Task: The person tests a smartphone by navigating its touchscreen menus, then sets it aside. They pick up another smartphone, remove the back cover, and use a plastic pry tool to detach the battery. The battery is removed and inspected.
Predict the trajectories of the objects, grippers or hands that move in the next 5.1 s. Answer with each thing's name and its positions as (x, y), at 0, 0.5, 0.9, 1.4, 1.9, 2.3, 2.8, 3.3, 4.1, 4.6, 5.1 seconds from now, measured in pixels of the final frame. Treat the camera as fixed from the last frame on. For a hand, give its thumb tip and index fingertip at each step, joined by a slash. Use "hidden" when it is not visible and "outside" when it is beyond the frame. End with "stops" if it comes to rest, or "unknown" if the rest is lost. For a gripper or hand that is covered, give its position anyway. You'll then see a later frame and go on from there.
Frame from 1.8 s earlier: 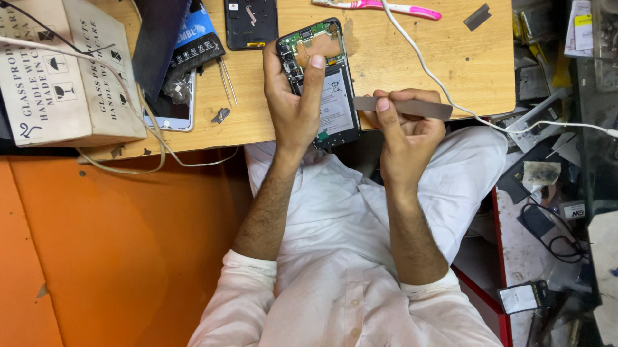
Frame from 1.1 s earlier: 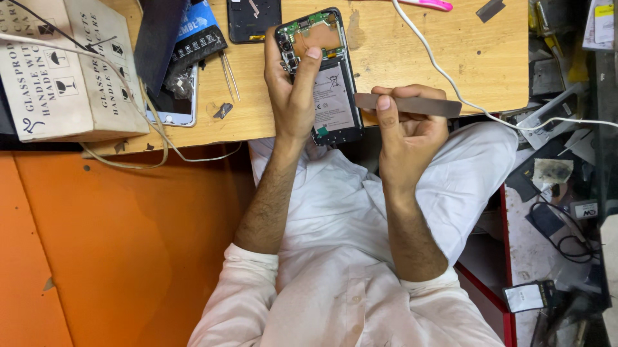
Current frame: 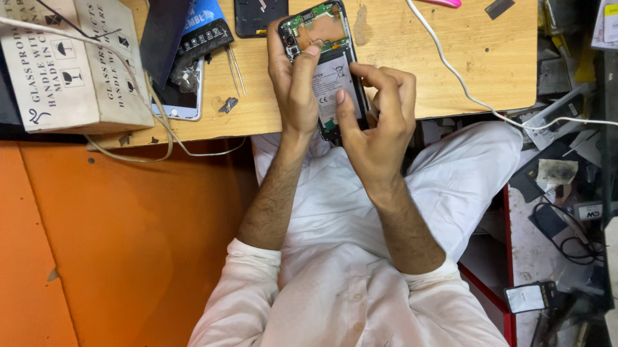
opened smartphone with exposed circuit board: (325, 71) (324, 69) (324, 67) (329, 71) (334, 69) (338, 61) (342, 42) (353, 62) stops
flat metal pry tool: (420, 105) (413, 93) (392, 97) (412, 68) (407, 93) (417, 96) (435, 212) (431, 189) (563, 130) (496, 46) (519, 63)
flat silver phone battery: (333, 91) (335, 90) (338, 88) (337, 95) (335, 95) (340, 95) (390, 144) (389, 159) (366, 154) (352, 191) (385, 187)
left hand: (313, 51)/(308, 25) (315, 38)/(308, 26) (317, 37)/(307, 24) (317, 38)/(313, 27) (285, 50)/(309, 17) (296, 15)/(317, 17) outside/(310, 7) (345, 18)/(331, 25) (345, 142)/(344, 125) (335, 176)/(336, 170) (375, 186)/(368, 169)
right hand: (338, 93)/(353, 69) (410, 87)/(393, 52) (373, 76)/(370, 68) (406, 54)/(383, 61) (343, 85)/(356, 65) (354, 92)/(367, 75) (377, 176)/(386, 183) (378, 184)/(384, 198) (532, 90)/(540, 85) (512, 81)/(520, 62) (376, 191)/(380, 180)

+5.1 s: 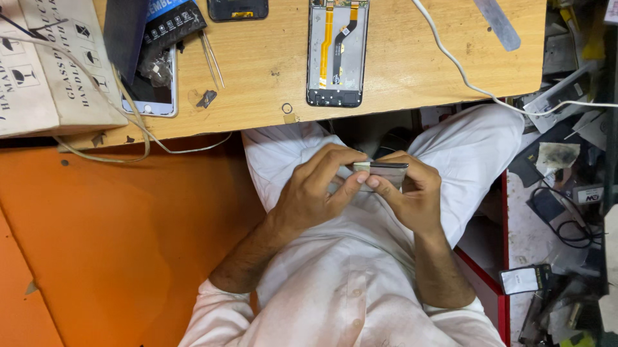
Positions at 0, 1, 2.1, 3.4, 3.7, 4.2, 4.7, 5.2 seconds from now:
flat silver phone battery: (379, 174) (376, 177) (370, 175) (395, 163) (403, 168) (421, 155) (431, 167) (430, 169)
left hand: (366, 175)/(358, 157) (359, 178)/(350, 175) (353, 171)/(351, 168) (358, 163)/(346, 145) (361, 157)/(366, 129) (372, 165)/(367, 143) (382, 163)/(379, 150) (377, 170)/(367, 158)
right hand: (369, 179)/(374, 167) (396, 165)/(389, 155) (390, 163)/(391, 133) (388, 162)/(409, 149) (413, 173)/(436, 118) (398, 178)/(418, 140) (400, 168)/(422, 155) (396, 172)/(416, 158)

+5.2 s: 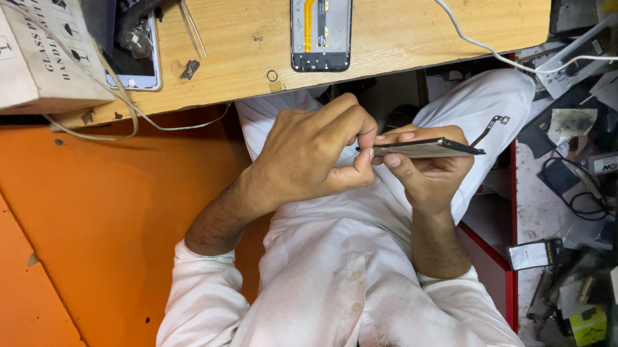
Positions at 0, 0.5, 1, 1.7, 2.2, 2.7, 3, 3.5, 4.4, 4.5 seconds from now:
flat silver phone battery: (424, 148) (427, 148) (430, 144) (427, 159) (551, 156) (488, 127) (404, 108) (419, 94) (422, 102) (422, 102)
left hand: (367, 152)/(356, 140) (371, 145)/(359, 143) (381, 141)/(370, 129) (362, 121)/(349, 120) (234, 101)/(238, 102) (346, 142)/(332, 139) (334, 147)/(345, 129) (370, 109)/(411, 59) (397, 90)/(443, 42) (399, 88)/(445, 38)
right hand: (389, 154)/(410, 138) (391, 155)/(413, 144) (394, 145)/(404, 137) (409, 154)/(412, 145) (537, 154)/(544, 130) (464, 131)/(486, 105) (399, 109)/(398, 92) (427, 84)/(422, 59) (429, 81)/(426, 68) (429, 80)/(426, 67)

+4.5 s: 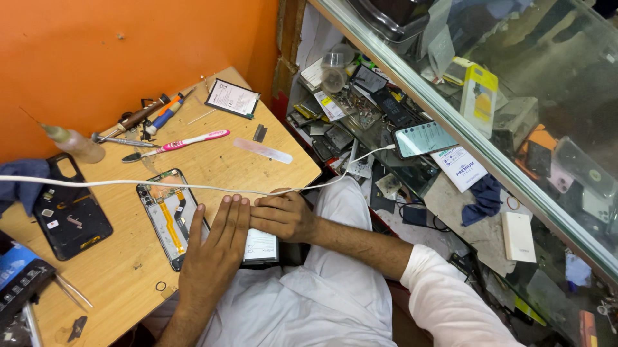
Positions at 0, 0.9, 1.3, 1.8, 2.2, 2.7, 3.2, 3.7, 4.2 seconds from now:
flat silver phone battery: (260, 236) (264, 249) (262, 250) (258, 251) (292, 235) (292, 269) (295, 274) (295, 269) (299, 266)
left hand: (239, 239)/(241, 201) (246, 242)/(236, 216) (242, 240)/(232, 215) (241, 241)/(232, 216) (255, 288)/(235, 275) (266, 307)/(263, 309) (276, 315)/(268, 314) (272, 302)/(266, 313) (277, 302)/(274, 308)
right hand: (257, 220)/(247, 217) (262, 233)/(258, 232) (258, 232)/(255, 233) (262, 239)/(248, 235) (283, 243)/(277, 229) (289, 283)/(283, 266) (293, 286)/(290, 267) (293, 282)/(291, 262) (293, 277)/(293, 259)

